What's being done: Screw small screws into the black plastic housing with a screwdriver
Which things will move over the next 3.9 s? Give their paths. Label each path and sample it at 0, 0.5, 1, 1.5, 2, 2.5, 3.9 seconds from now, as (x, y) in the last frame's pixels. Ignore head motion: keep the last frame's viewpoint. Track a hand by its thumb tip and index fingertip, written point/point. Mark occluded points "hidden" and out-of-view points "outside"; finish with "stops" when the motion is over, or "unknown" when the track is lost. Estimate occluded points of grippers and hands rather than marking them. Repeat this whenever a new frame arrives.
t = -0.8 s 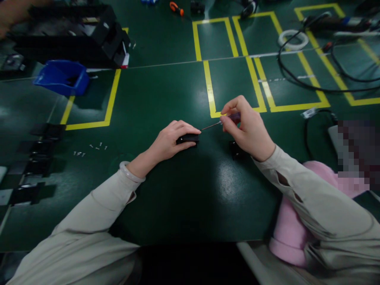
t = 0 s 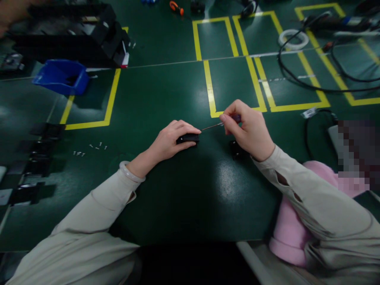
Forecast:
right hand: (220, 117)/(225, 122) (221, 118)/(223, 119) (222, 118)/(221, 116) stops

